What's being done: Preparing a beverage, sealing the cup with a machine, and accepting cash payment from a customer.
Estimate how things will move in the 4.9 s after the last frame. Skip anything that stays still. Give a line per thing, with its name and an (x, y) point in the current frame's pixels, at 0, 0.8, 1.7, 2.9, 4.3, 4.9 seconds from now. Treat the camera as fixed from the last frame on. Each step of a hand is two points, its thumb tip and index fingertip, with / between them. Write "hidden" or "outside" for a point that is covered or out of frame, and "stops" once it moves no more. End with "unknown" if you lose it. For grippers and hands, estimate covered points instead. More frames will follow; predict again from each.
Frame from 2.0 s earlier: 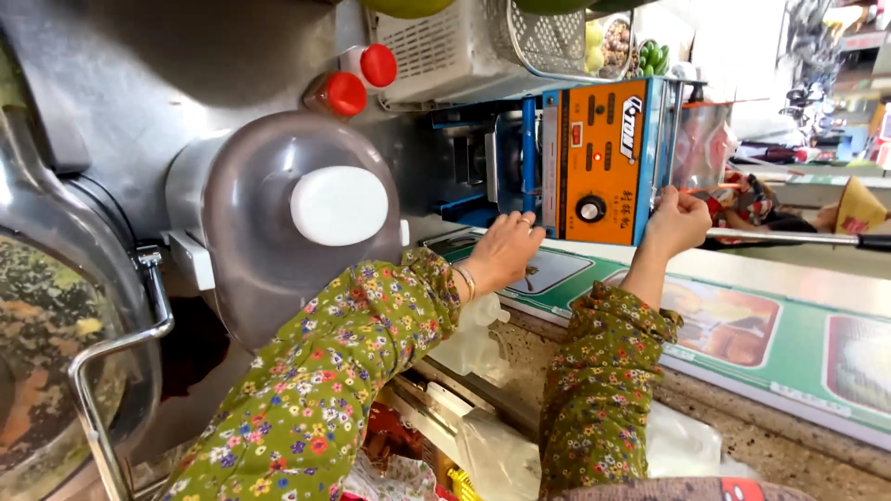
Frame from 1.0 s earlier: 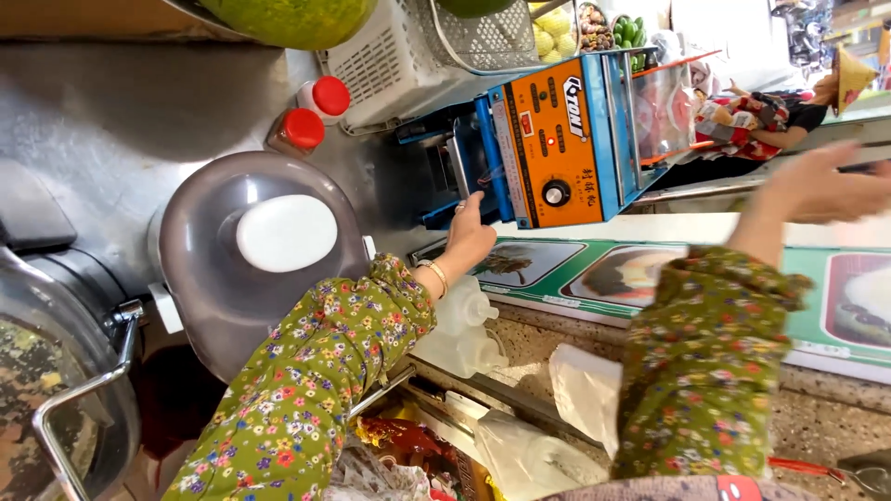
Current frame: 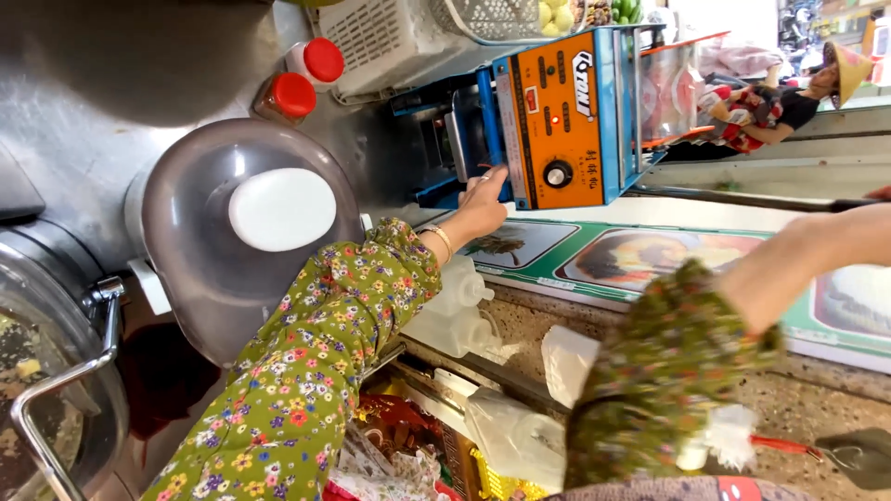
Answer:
plastic drink cup with heart-print seal: hidden hidden hidden (487, 157) (633, 466) outside
metal sealer lever with black grip: hidden (679, 260) (871, 191) (871, 191) hidden hidden
sliding metal cup-holder tray: (457, 139) (459, 140) (455, 159) stops
left hand: (498, 207)/(509, 168) (488, 191)/(490, 158) (474, 151)/(466, 108) (452, 162)/(462, 125) (622, 482)/(702, 434) outside

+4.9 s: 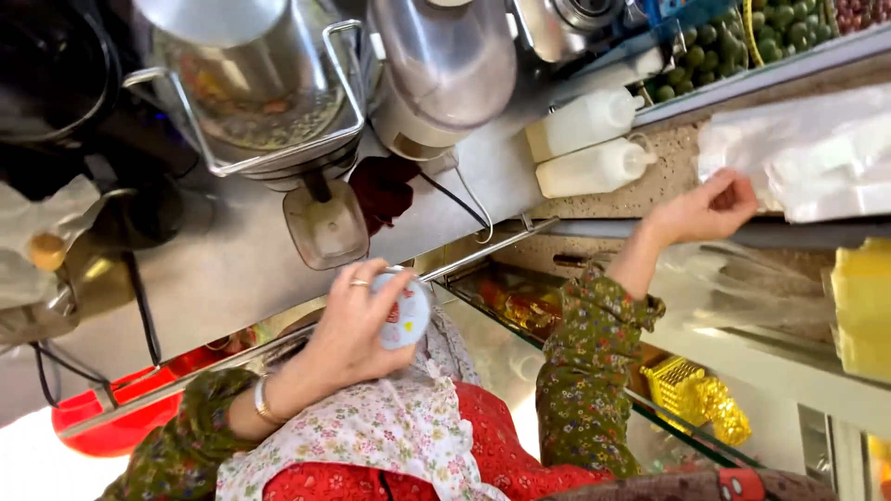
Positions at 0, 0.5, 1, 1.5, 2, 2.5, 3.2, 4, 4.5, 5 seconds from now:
plastic drink cup with heart-print seal: (397, 309) (259, 299) (249, 272) (231, 290) (231, 290) (231, 290) (231, 290) (207, 266) (197, 306) (189, 292)
clear plastic carry bag: (759, 164) (760, 169) (391, 294) (338, 224) (175, 273) (310, 368) (198, 384) (187, 322) (200, 324) (159, 321)
left hand: (406, 342)/(406, 271) (288, 315)/(241, 265) (285, 290)/(232, 237) (295, 264)/(299, 237) (238, 334)/(228, 317) (293, 402)/(298, 390) (153, 386)/(142, 382) (140, 371)/(132, 335) (209, 331)/(174, 286) outside
right hand: (737, 176)/(740, 177) (716, 207)/(710, 226) (439, 262)/(433, 267) (346, 145)/(344, 160) (265, 319)/(265, 306) (316, 319)/(324, 321) (207, 359)/(218, 348) (200, 310)/(179, 234) (195, 337)/(174, 283) (193, 325)/(164, 267)

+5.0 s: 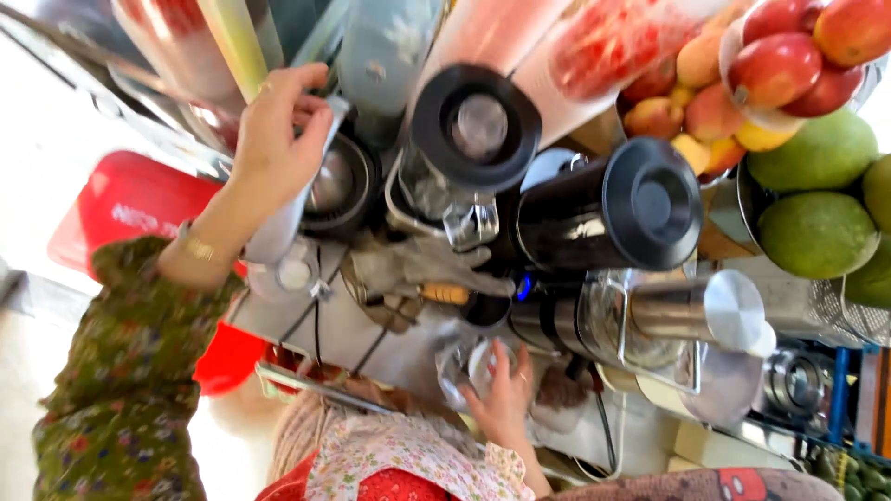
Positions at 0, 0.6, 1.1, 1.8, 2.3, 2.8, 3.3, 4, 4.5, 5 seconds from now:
plastic drink cup with heart-print seal: (489, 366) (479, 371) (479, 376) (479, 368) (479, 359) (479, 359) (479, 359) (484, 363) (480, 346) (483, 359)
clear plastic carry bag: (462, 369) (454, 370) (452, 375) (451, 361) (454, 358) (454, 358) (454, 358) (473, 364) (476, 357) (484, 366)
wrapped drinking straw: hidden hidden hidden hidden (467, 433) (605, 454) (492, 419) hidden hidden hidden
left hand: (330, 120)/(330, 83) (323, 91)/(329, 74) (350, 40)/(341, 38) (329, 9)/(322, 15) (433, 444)/(435, 428) (508, 406)/(484, 353) (429, 383)/(414, 351) (487, 393)/(507, 350) (482, 368)/(484, 324) (497, 351)/(495, 347)
right hand: (466, 384)/(498, 344) (484, 379)/(496, 359) (484, 380)/(495, 360) (476, 381)/(492, 356) (481, 438)/(522, 391) (644, 459)/(650, 447) (492, 437)/(501, 435) (475, 400)/(475, 394) (513, 370)/(527, 361) (529, 374)/(530, 371)

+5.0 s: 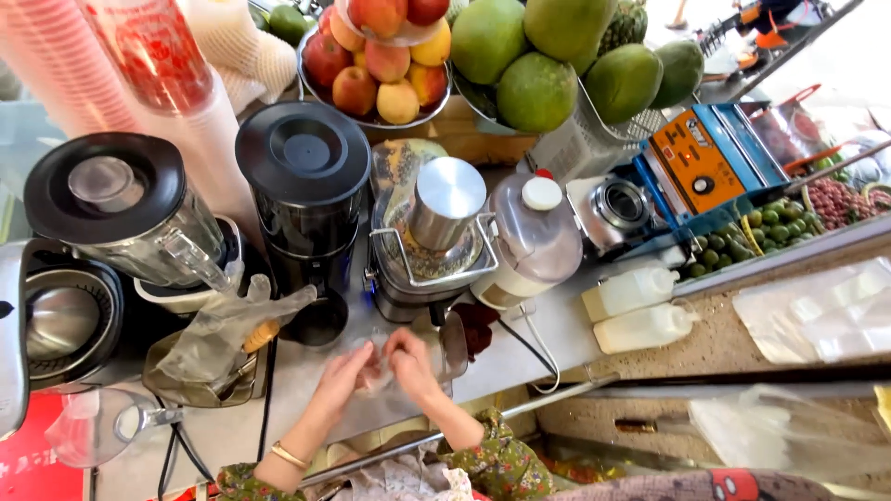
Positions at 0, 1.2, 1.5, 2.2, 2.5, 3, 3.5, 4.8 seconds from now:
plastic drink cup with heart-print seal: (373, 367) hidden hidden outside outside outside outside outside
clear plastic carry bag: (373, 373) hidden hidden outside outside outside outside outside
right hand: (399, 352)/(397, 348) (390, 356)/(391, 353) (445, 324)/(435, 323) outside outside outside outside outside

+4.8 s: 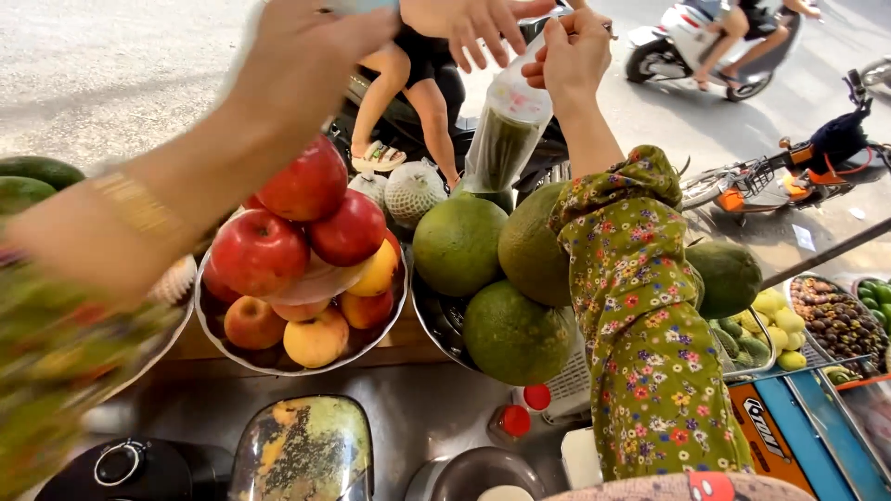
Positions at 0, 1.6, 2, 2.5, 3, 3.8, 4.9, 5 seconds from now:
blue banknote: (359, 6) outside outside outside outside outside hidden hidden
left hand: (382, 33)/(389, 22) outside outside outside outside outside outside outside
right hand: (555, 15)/(551, 34) outside outside outside outside outside outside outside

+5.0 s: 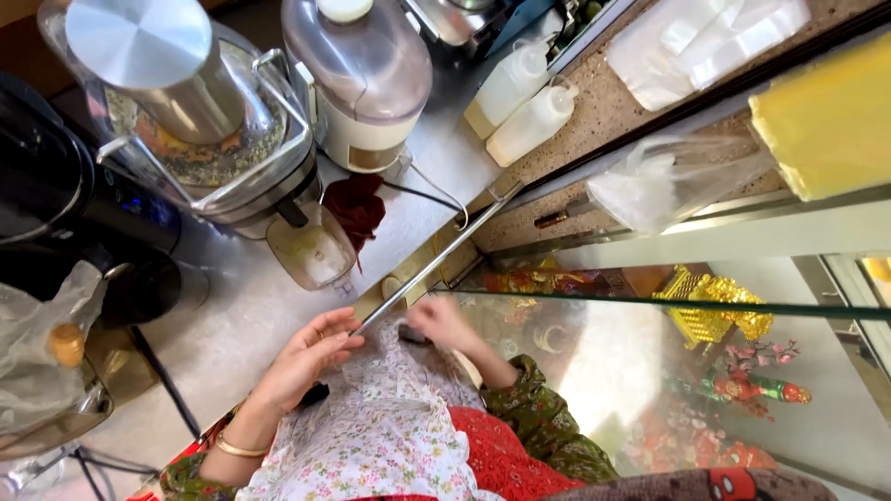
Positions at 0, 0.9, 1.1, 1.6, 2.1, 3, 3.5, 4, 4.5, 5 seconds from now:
left hand: (343, 335)/(353, 314) outside outside outside outside outside outside outside outside outside
right hand: (415, 313)/(413, 312) outside outside outside outside outside outside outside outside outside

